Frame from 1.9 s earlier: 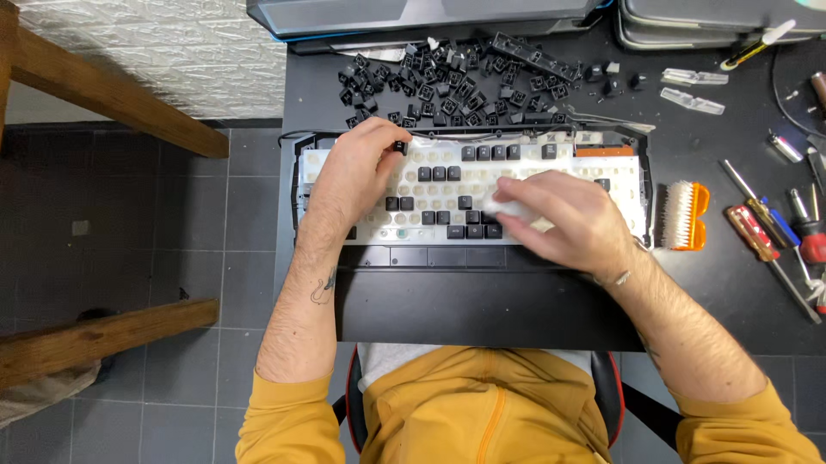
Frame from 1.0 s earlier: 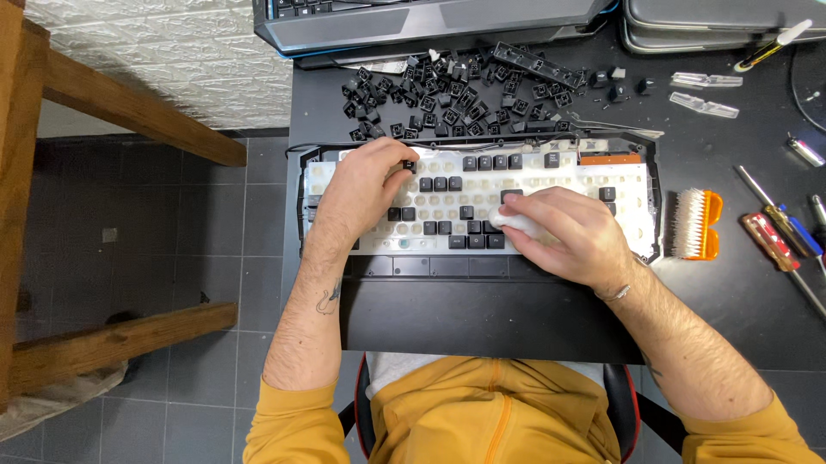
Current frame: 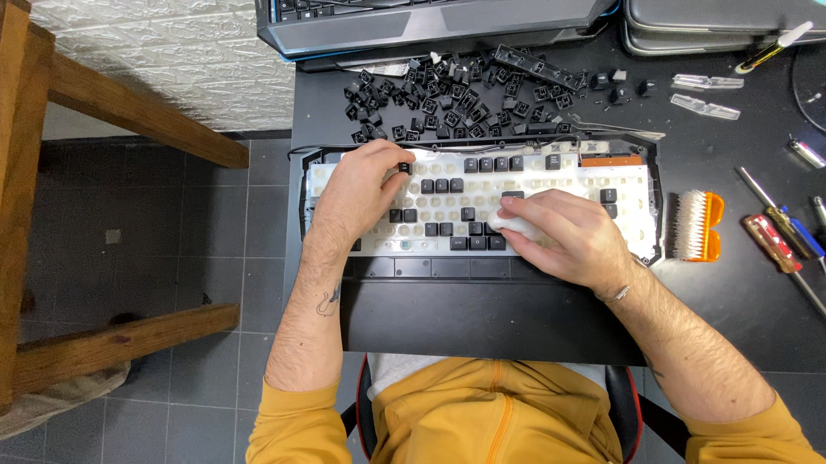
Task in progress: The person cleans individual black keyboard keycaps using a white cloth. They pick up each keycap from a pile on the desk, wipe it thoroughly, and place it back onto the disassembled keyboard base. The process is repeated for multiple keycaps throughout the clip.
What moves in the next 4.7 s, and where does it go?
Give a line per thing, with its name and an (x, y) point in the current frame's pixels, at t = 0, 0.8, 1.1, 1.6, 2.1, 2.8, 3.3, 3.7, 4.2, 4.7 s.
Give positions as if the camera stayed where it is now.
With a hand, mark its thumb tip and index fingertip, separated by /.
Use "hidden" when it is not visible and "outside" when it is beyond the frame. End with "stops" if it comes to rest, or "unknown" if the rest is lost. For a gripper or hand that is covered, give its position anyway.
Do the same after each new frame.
black keycap: (404, 168) (406, 168) (405, 168) (407, 167) (421, 168) stops
left hand: (400, 176)/(412, 160) (402, 176)/(414, 161) (401, 176)/(413, 162) (401, 175)/(414, 161) (419, 174)/(429, 162) stops

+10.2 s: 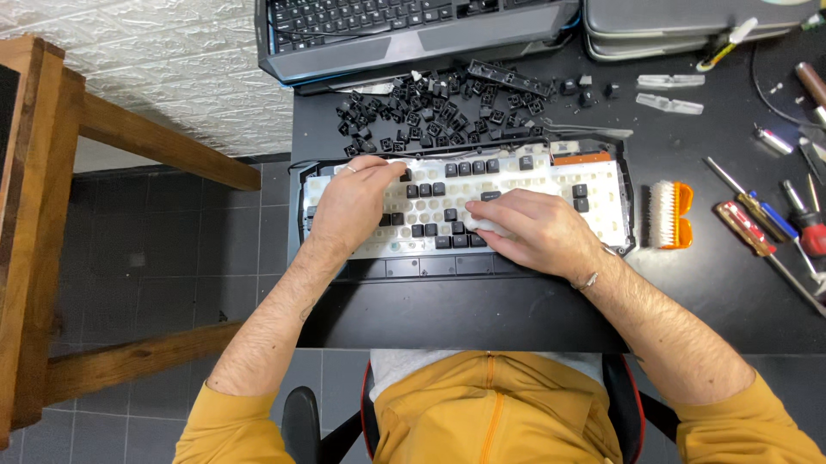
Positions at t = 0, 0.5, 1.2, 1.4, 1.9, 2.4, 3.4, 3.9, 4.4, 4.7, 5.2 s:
white cloth: (484, 224) (486, 224) (499, 218) (497, 202) (495, 198) (498, 195) (505, 206) (507, 194) (497, 208) (495, 206) (481, 208)
black keycap: hidden hidden (423, 104) (439, 142) (476, 206) (476, 202) (476, 217) stops
left hand: (383, 181)/(402, 170) (400, 118)/(409, 112) (431, 112)/(431, 95) (442, 157)/(437, 131) (472, 220)/(468, 196) (470, 217)/(471, 197) (472, 224)/(470, 211) (469, 219)/(465, 207) (472, 223)/(468, 212) (474, 224)/(472, 208) (469, 224)/(449, 206)
right hand: (483, 227)/(467, 207) (482, 229)/(470, 208) (489, 219)/(480, 211) (492, 207)/(489, 200) (488, 202)/(491, 197) (491, 199)/(489, 191) (495, 211)/(486, 215) (504, 195)/(499, 201) (491, 216)/(481, 217) (497, 210)/(494, 210) (485, 217)/(480, 216)

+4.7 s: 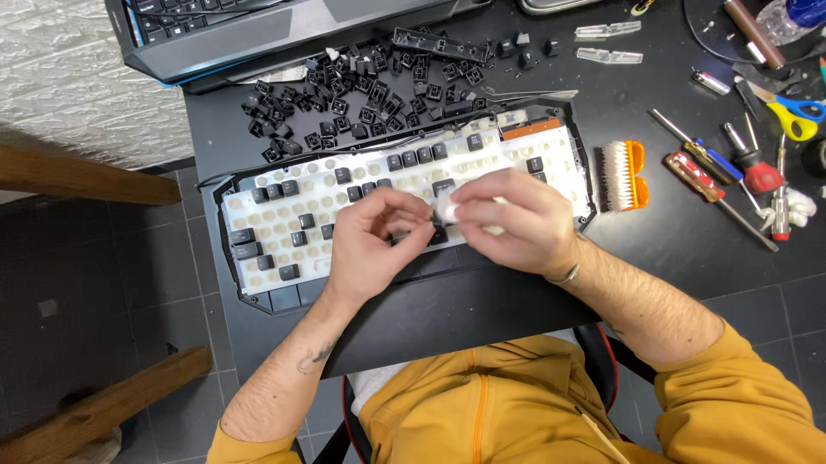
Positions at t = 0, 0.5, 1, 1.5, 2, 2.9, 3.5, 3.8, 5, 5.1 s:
white cloth: (454, 209) (438, 213) (451, 190) (431, 216) (453, 195) (432, 222) (442, 216) (447, 208) (451, 215) (452, 214)
black keycap: (434, 217) (433, 216) (431, 215) (433, 216) (434, 216) (419, 202) (419, 205) (424, 214) (428, 221) (431, 224)
left hand: (433, 227)/(427, 210) (427, 230)/(401, 214) (422, 227)/(392, 199) (419, 227)/(395, 205) (425, 225)/(400, 202) (412, 212)/(380, 189) (415, 212)/(408, 190) (421, 220)/(419, 201) (427, 225)/(397, 201) (431, 228)/(401, 205)
right hand: (457, 212)/(454, 214) (445, 221)/(439, 222) (461, 186)/(458, 173) (438, 221)/(433, 217) (453, 194)/(450, 191) (438, 228)/(447, 236) (448, 227)/(447, 234) (452, 219)/(453, 227) (454, 213)/(440, 210) (453, 211)/(439, 207)

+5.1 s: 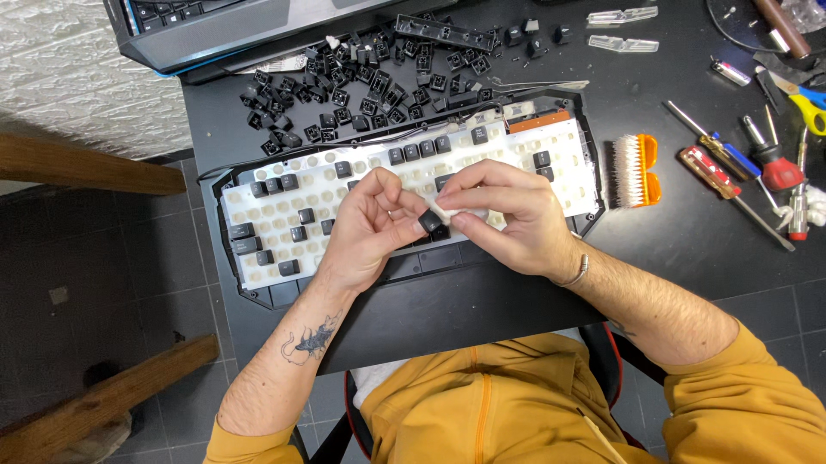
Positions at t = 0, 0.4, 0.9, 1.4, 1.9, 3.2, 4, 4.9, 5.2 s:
white cloth: (450, 211) (454, 204) (454, 205) (451, 207) (459, 178) (460, 172) (459, 171) (446, 210) (440, 198)
black keycap: (430, 220) (428, 208) (425, 203) (426, 209) (320, 168) hidden (353, 240) stops
left hand: (429, 225)/(399, 201) (426, 217)/(399, 187) (421, 212)/(395, 187) (425, 216)/(410, 191) (328, 172)/(319, 152) (358, 247)/(358, 240) (306, 218)/(312, 182) (341, 97)/(342, 98) (338, 96)/(339, 87)
right hand: (451, 208)/(437, 205) (455, 209)/(441, 212) (451, 211)/(439, 215) (454, 215)/(435, 220) (462, 181)/(450, 182) (472, 170)/(455, 174) (468, 174)/(455, 177) (448, 214)/(439, 213) (451, 203)/(438, 203)

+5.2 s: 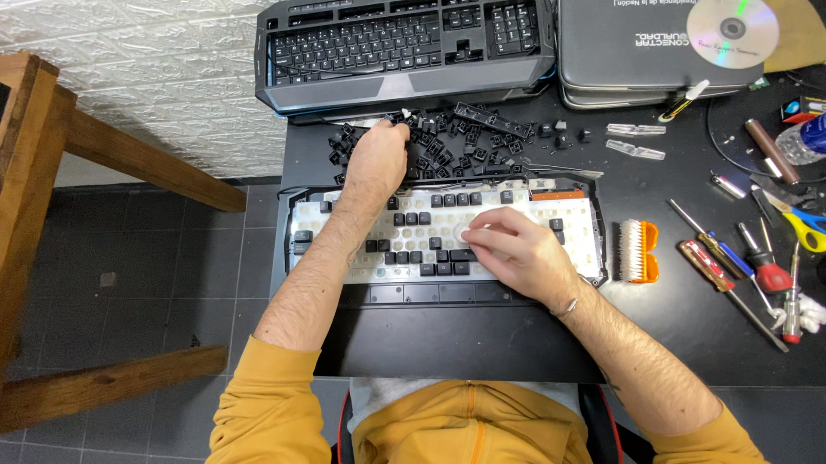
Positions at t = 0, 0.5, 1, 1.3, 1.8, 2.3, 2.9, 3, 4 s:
white cloth: (466, 233) (503, 214) (503, 211) (488, 227) (472, 235) (467, 229) (470, 223) (468, 225) (480, 218)
black keycap: hidden hidden (437, 194) (437, 222) (457, 243) stops
left hand: (400, 152)/(403, 145) (391, 148)/(396, 148) (431, 196)/(433, 189) (431, 224)/(439, 220) (448, 244)/(456, 236) stops
right hand: (474, 239)/(464, 237) (492, 222)/(500, 205) (495, 210)/(493, 195) (476, 230)/(477, 216) (474, 240)/(470, 235) (463, 239)/(462, 242) (470, 232)/(466, 233) (470, 236)/(463, 238) (479, 224)/(473, 227)

